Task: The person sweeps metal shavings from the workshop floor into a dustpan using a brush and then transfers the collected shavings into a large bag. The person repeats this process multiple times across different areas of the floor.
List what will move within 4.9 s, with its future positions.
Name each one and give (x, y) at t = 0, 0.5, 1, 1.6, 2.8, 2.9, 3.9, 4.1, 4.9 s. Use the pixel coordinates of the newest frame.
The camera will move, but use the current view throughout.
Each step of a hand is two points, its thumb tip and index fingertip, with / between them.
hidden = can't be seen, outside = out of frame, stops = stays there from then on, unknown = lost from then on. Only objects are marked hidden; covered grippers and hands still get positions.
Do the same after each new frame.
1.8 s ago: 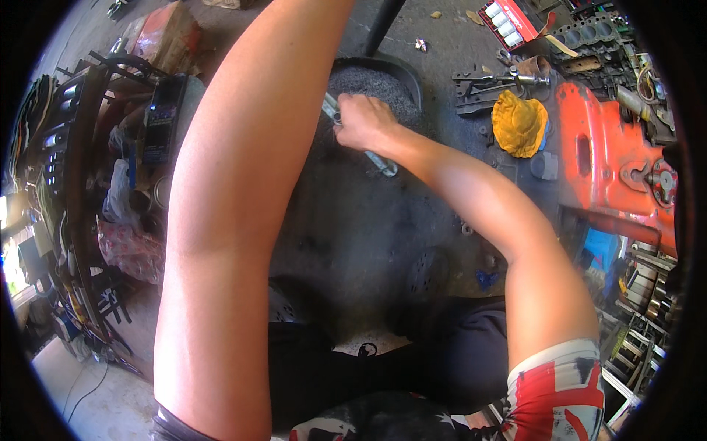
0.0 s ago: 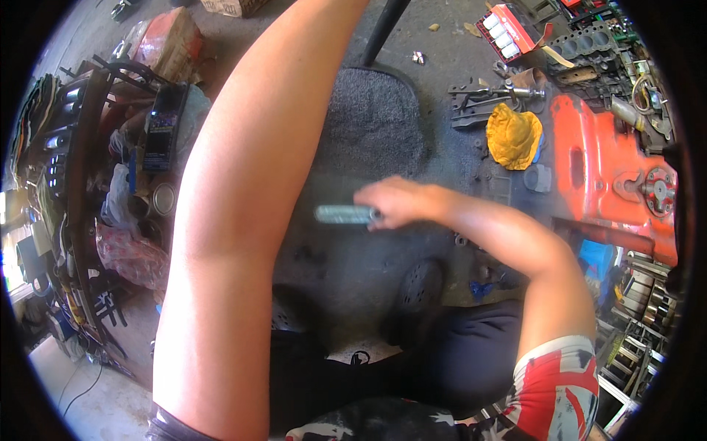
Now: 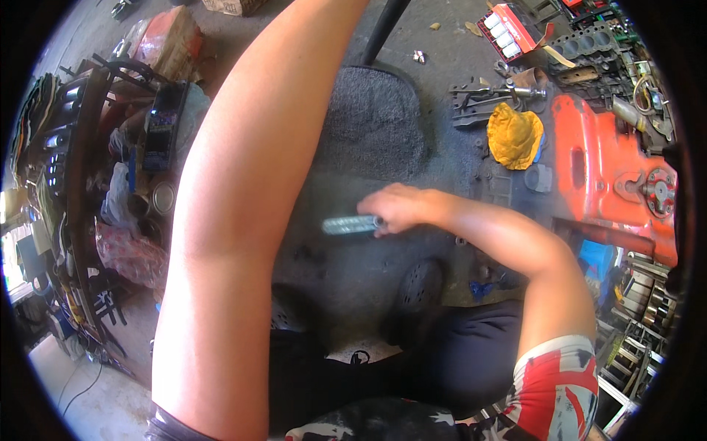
pale green hand brush: (370, 224) (350, 136) (368, 171) (368, 125) (454, 177) (455, 174) (484, 176) (486, 171) (495, 164)
black long-handled dustpan: (370, 115) (368, 100) (368, 111) (374, 97) (356, 113) (356, 113) (356, 113) (356, 113) (361, 106)
left hand: outside outside outside outside outside outside outside/(239, 416) outside outside
right hand: (380, 238)/(370, 218) (357, 147)/(349, 131) (383, 177)/(371, 164) (381, 137)/(376, 118) (465, 170)/(474, 146) (467, 168)/(478, 150) (581, 170)/(560, 117) (567, 64)/(554, 44) outside

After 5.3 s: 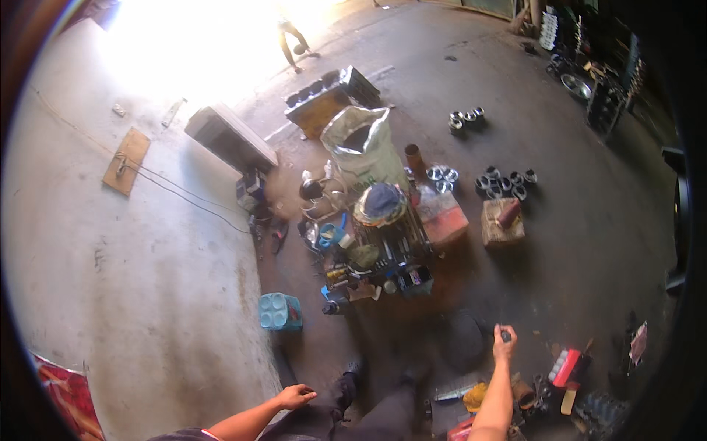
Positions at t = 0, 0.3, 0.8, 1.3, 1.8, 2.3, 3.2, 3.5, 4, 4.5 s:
black long-handled dustpan: (462, 340) (466, 343) (471, 341) (470, 338) (447, 340) (432, 340) (439, 361) (437, 345) (386, 365) (289, 326)
left hand: (316, 393)/(312, 391) (307, 393)/(305, 390) (330, 393)/(328, 385) (497, 407)/(520, 369) (528, 384)/(535, 369) (506, 411)/(516, 398) outside outside/(437, 408) (267, 397)/(264, 402) (251, 396)/(255, 401)
right hand: (496, 325)/(498, 328) (507, 320)/(507, 329) (535, 345)/(529, 350) (567, 355)/(555, 364) (570, 354)/(557, 367) (491, 417)/(515, 395) (497, 426)/(501, 425) outside outside (289, 372)/(291, 382)

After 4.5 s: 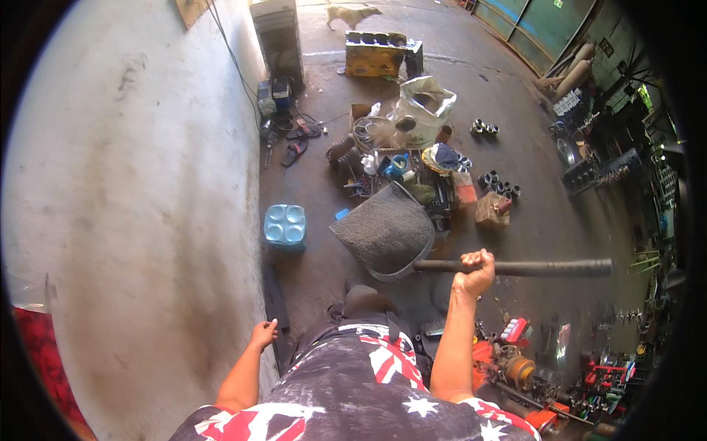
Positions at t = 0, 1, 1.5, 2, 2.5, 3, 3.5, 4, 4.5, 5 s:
black long-handled dustpan: (384, 232) (331, 54) (363, 34) (409, 44) (425, 60) (433, 78) (425, 84) stops
left hand: (276, 320)/(274, 327) (238, 205)/(234, 216) (245, 134)/(239, 142) (257, 102)/(250, 109) (265, 80)/(260, 88) (262, 75)/(255, 81) (263, 70)/(256, 78) (266, 70)/(260, 79) (277, 75)/(270, 81) (402, 96)/(394, 101)
right hand: (484, 251)/(482, 260) (399, 51)/(399, 57) (416, 40)/(411, 45) (443, 52)/(447, 56) (458, 67)/(451, 68) (465, 83)/(459, 85) (452, 87)/(450, 90) (445, 81)/(442, 83) (457, 87)/(453, 88) (455, 77)/(453, 79)

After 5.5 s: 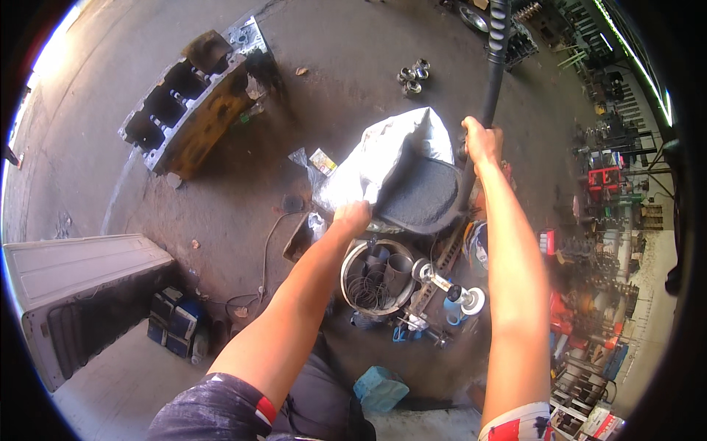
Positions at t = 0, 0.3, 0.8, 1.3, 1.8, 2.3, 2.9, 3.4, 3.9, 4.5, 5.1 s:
black long-handled dustpan: (422, 194) (427, 195) (452, 196) (474, 209) (536, 211) (630, 390) (561, 408) (550, 385) (579, 374) (559, 323) (532, 304)
left hand: (374, 211)/(364, 213) (377, 230)/(372, 236) (314, 319)/(298, 323) (289, 396)/(278, 398) (273, 394)/(256, 380) (288, 409)/(281, 407) (307, 411)/(300, 409) (562, 393)/(576, 376) (593, 358)/(587, 360) (557, 327)/(555, 330) (529, 312)/(528, 317)
right hand: (467, 122)/(468, 133) (435, 103)/(439, 112) (425, 80)/(434, 83) (504, 100)/(503, 107) unknown

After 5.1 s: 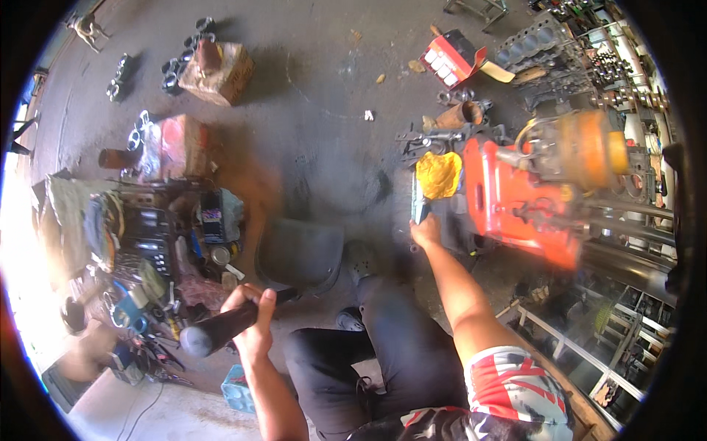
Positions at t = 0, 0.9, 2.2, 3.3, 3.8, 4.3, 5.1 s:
pale green hand brush: (414, 201) (381, 203) (387, 206) (390, 110) (388, 171) (379, 186) (378, 195)
black long-handled dustpan: (299, 255) (314, 257) (310, 253) (302, 239) (305, 239) (311, 243) (311, 246)
left hand: (269, 292)/(260, 308) (272, 327)/(264, 330) (259, 326)/(258, 331) (248, 311)/(253, 317) (241, 308)/(244, 316) (241, 315)/(245, 321) (236, 317)/(240, 322)
right hand: (411, 222)/(427, 218) (381, 216)/(392, 195) (385, 216)/(391, 201) (384, 114)/(389, 114) (388, 185)/(397, 166) (385, 203)/(386, 181) (372, 214)/(381, 194)

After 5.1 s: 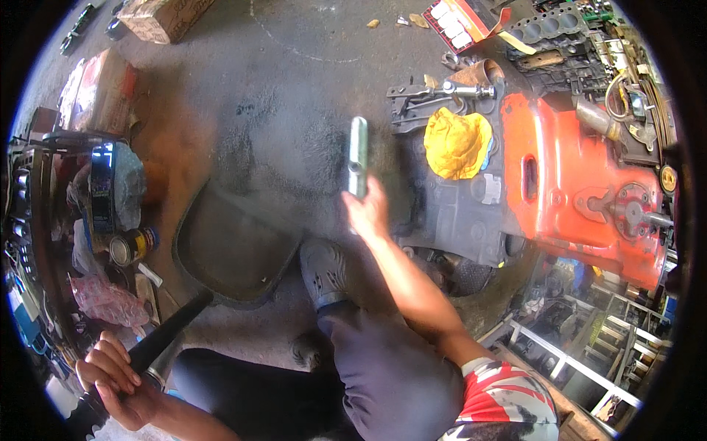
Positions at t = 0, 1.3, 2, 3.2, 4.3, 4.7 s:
pale green hand brush: (358, 171) (307, 78) (282, 21) (212, 189) (234, 271) (254, 328)
black long-handled dustpan: (236, 247) (207, 216) (169, 220) (197, 339) (198, 382) (186, 397)
left hand: (99, 382)/(114, 386) (93, 378)/(112, 382) (116, 405)/(132, 404) outside outside outside
right hand: (346, 199)/(360, 172) (311, 84)/(317, 72) (291, 36)/(289, 15) (232, 168)/(207, 183) (236, 244)/(225, 266) (274, 341)/(263, 323)

